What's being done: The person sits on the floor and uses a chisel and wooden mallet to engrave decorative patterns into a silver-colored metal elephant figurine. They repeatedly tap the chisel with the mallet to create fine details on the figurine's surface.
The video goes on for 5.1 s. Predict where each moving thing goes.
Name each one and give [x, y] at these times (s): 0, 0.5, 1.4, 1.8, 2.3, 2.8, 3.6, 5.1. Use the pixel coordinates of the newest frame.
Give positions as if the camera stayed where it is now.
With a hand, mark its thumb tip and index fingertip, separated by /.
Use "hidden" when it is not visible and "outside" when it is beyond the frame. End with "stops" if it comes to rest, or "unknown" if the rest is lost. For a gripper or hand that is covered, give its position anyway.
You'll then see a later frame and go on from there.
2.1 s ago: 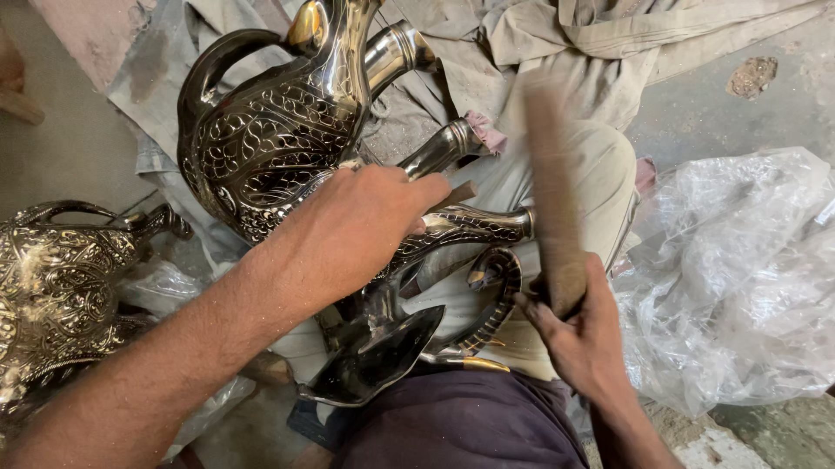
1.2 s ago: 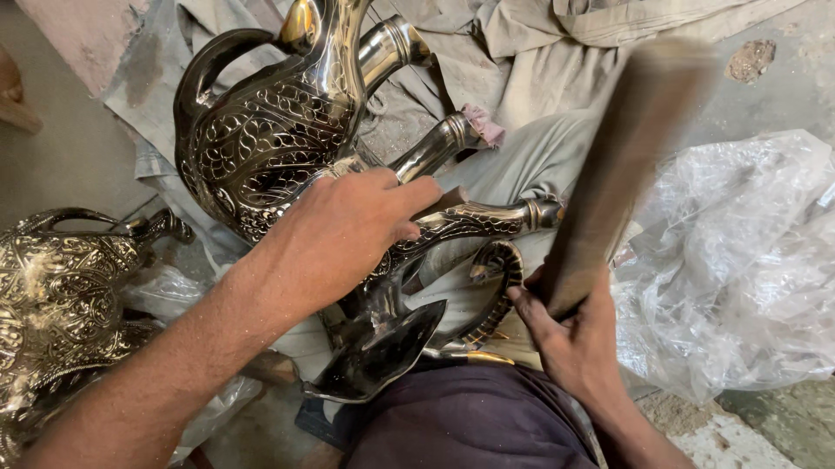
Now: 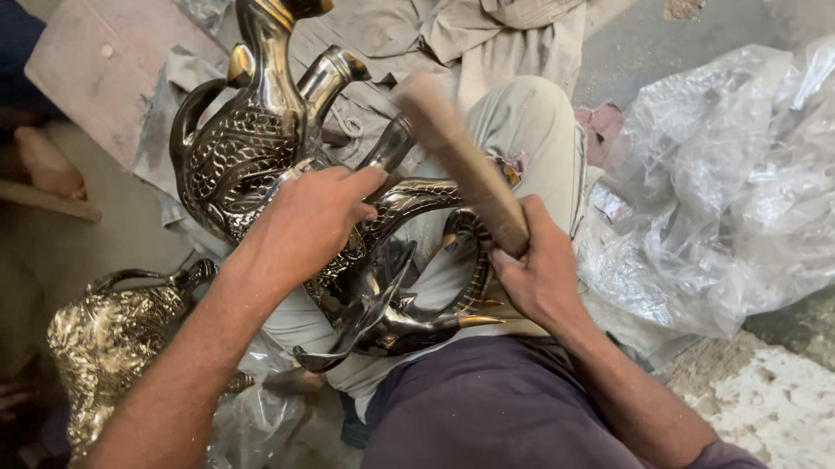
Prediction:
wooden mallet stick: [467, 167] [466, 186] [478, 190] [501, 166] [492, 209] [491, 164] [502, 199] [447, 144]
small metal chisel: [380, 189] [375, 188] [373, 190] [378, 193] [363, 206] [364, 200] [359, 221] [319, 228]
left hand: [375, 204]/[375, 179] [376, 211]/[367, 183] [370, 213]/[372, 180] [363, 213]/[373, 186] [360, 215]/[366, 196] [353, 219]/[362, 189] [355, 229]/[352, 211] [336, 238]/[315, 216]
right hand: [496, 246]/[514, 219] [512, 248]/[523, 213] [525, 241]/[531, 206] [516, 239]/[536, 209] [532, 239]/[529, 202] [534, 232]/[536, 199] [550, 221]/[537, 188] [532, 148]/[518, 149]

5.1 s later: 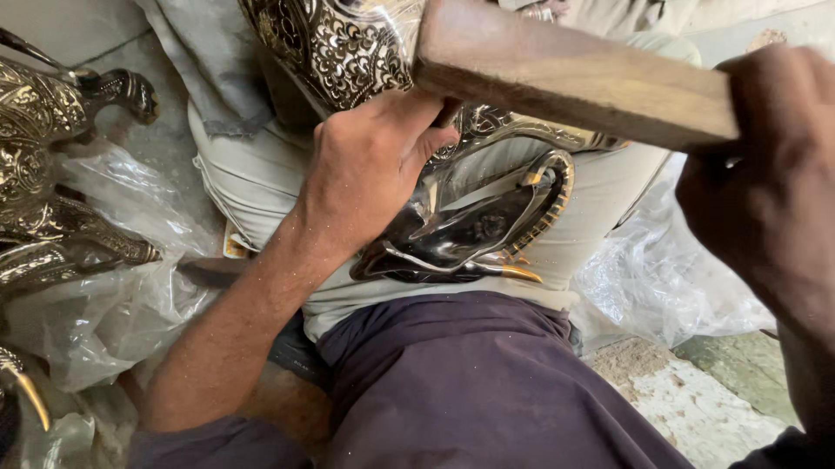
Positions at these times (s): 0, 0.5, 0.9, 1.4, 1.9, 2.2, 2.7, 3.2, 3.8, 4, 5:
wooden mallet stick: [620, 89] [700, 58] [639, 57] [716, 46] [603, 77] [605, 74] [534, 159] [458, 195] [491, 186] [528, 189] [676, 124]
small metal chisel: [445, 113] [437, 105] [439, 106] [426, 111] [413, 141] [412, 140] hidden hidden hidden hidden [435, 137]
left hand: [461, 135]/[449, 95] [453, 135]/[427, 104] [454, 138]/[435, 104] [449, 141]/[423, 109] [440, 154]/[417, 136] [435, 152]/[416, 145] [430, 167]/[421, 151] [433, 181]/[427, 161] [449, 189]/[440, 155] [445, 190]/[442, 160] [456, 160]/[450, 125]
right hand: [724, 131]/[727, 126] [738, 122]/[742, 116] [707, 110]/[714, 103] [711, 101]/[722, 92] [721, 109]/[732, 100] [723, 112]/[736, 104] [702, 118]/[720, 103] [615, 113]/[646, 77] [610, 122]/[647, 112] [626, 101]/[650, 95] [611, 196]/[637, 199]

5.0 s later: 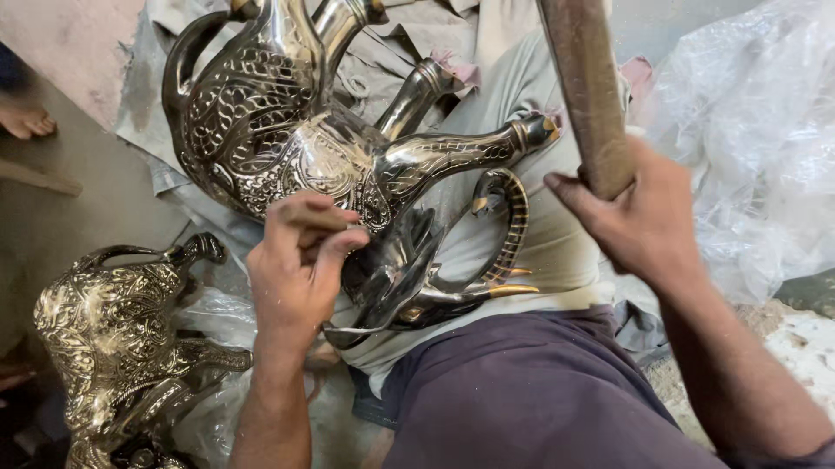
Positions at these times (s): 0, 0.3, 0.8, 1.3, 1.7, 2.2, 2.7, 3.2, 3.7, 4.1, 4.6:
wooden mallet stick: [584, 78] [567, 104] [465, 161] [560, 109] [541, 102] [469, 117] [426, 119] [434, 112] [460, 90] [470, 98] [467, 114]
small metal chisel: [320, 220] [428, 196] [385, 174] [334, 147] [393, 155] [389, 157] [378, 163] [370, 163] [370, 155] [375, 159] [373, 161]
left hand: [350, 228]/[328, 204] [418, 210]/[432, 177] [418, 207]/[452, 183] [374, 167]/[355, 148] [405, 180]/[390, 135] [387, 179]/[381, 146] [382, 181]/[372, 149] [366, 178]/[359, 152] [368, 180]/[358, 152] [362, 180]/[364, 155] [362, 187]/[358, 155]
right hand: [548, 181]/[587, 168] [533, 209]/[580, 189] [528, 238]/[546, 205] [533, 207]/[570, 180] [542, 215]/[567, 114] [517, 223]/[539, 146] [523, 218]/[523, 146] [526, 208]/[536, 138] [510, 212]/[535, 123] [506, 218]/[538, 137] [515, 230]/[541, 152]

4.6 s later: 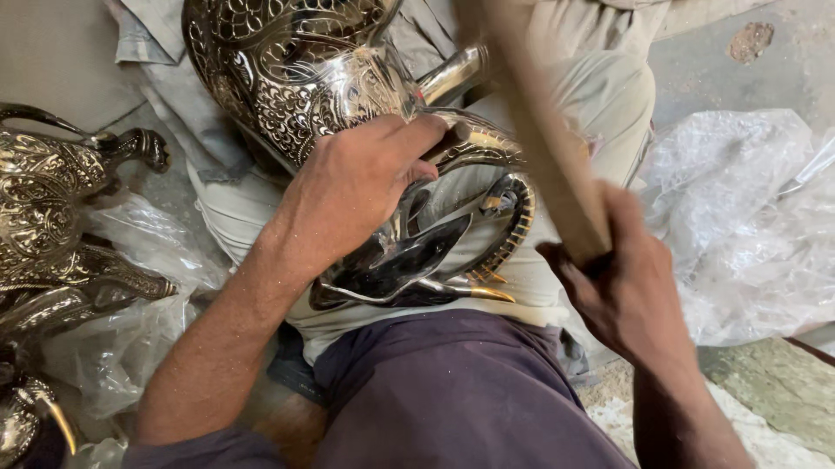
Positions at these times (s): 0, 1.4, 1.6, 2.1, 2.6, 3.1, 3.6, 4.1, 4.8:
wooden mallet stick: [541, 130] [407, 74] [406, 64] [479, 57] [453, 78] [458, 56] outside [664, 9] outside
small metal chisel: [447, 141] [389, 146] [393, 139] [382, 131] [390, 137] [386, 131] [152, 301] [193, 273] [194, 131]
silver engraved elephant figurine: [339, 104] [339, 104] [339, 104] [339, 104] [339, 104] [339, 104] [372, 123] [375, 119] [320, 150]
left hand: [424, 162]/[435, 129] [414, 160]/[389, 139] [413, 162]/[393, 125] [403, 162]/[379, 121] [409, 167]/[378, 143] [403, 166]/[381, 134] [182, 285]/[164, 290] [211, 267]/[192, 263] [226, 101]/[186, 98]
right hand: [546, 252]/[596, 190] [570, 143]/[584, 108] [572, 139]/[574, 101] [558, 131]/[567, 100] [619, 113]/[615, 113] [581, 112]/[565, 101] [548, 116]/[575, 85] [597, 86]/[601, 92] [453, 31]/outside

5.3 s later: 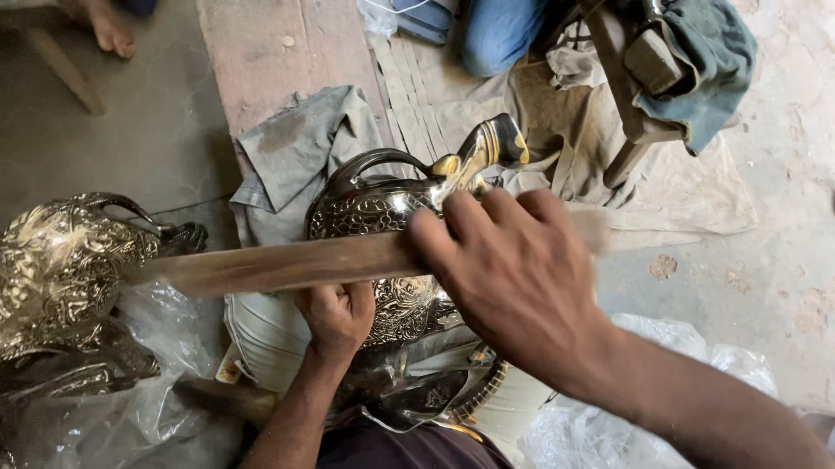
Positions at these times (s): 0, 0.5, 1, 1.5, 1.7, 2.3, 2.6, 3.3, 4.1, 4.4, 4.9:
wooden mallet stick: [372, 257] [392, 258] [363, 254] [404, 240] [384, 251] [301, 266] [324, 182] [253, 263] [252, 243] [396, 219] [418, 218]
left hand: [361, 260]/[353, 250] [365, 262]/[359, 259] [357, 264]/[347, 283] [355, 273]/[343, 259] [360, 265]/[348, 261] [368, 261]/[361, 252] [303, 240]/[275, 230] [335, 255]/[332, 258] [339, 255]/[325, 245] [336, 254]/[327, 241] [345, 256]/[339, 245]
right hand: [429, 224]/[431, 210] [445, 242]/[442, 221] [443, 240]/[447, 232] [453, 230]/[454, 213] [449, 236]/[458, 224] [463, 233]/[461, 229] [455, 245]/[468, 205] [329, 224]/[311, 212] [352, 216]/[338, 204] [375, 203]/[363, 196] [377, 205]/[377, 195]

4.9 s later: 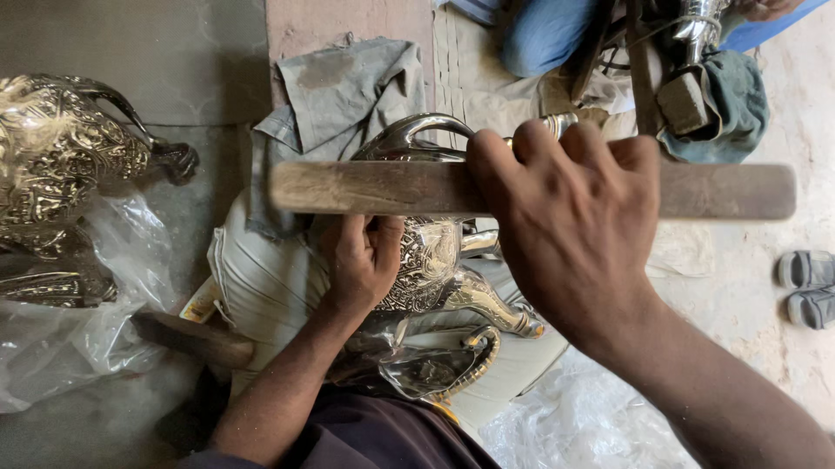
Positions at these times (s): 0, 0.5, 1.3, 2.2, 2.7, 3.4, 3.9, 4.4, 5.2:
wooden mallet stick: [535, 189] [553, 218] [469, 136] [523, 184] [516, 173] [476, 118] [478, 154] [481, 127] [487, 132]
small metal chisel: hidden hidden [423, 188] [416, 186] [416, 181] [414, 174] [402, 173] [390, 173] [406, 165]
left hand: [395, 213]/[390, 200] [404, 211]/[384, 211] [441, 203]/[429, 180] [433, 196]/[428, 177] [432, 196]/[423, 181] [427, 191]/[424, 168] [418, 188]/[405, 177] [415, 181]/[402, 164] [425, 182]/[415, 163]
right hand: [492, 165]/[498, 154] [515, 205]/[506, 165] [576, 226]/[600, 138] [570, 200]/[563, 149] [573, 203]/[563, 148] [575, 187]/[557, 153] [560, 171]/[556, 154] [580, 179]/[592, 160] [569, 160]/[563, 136]

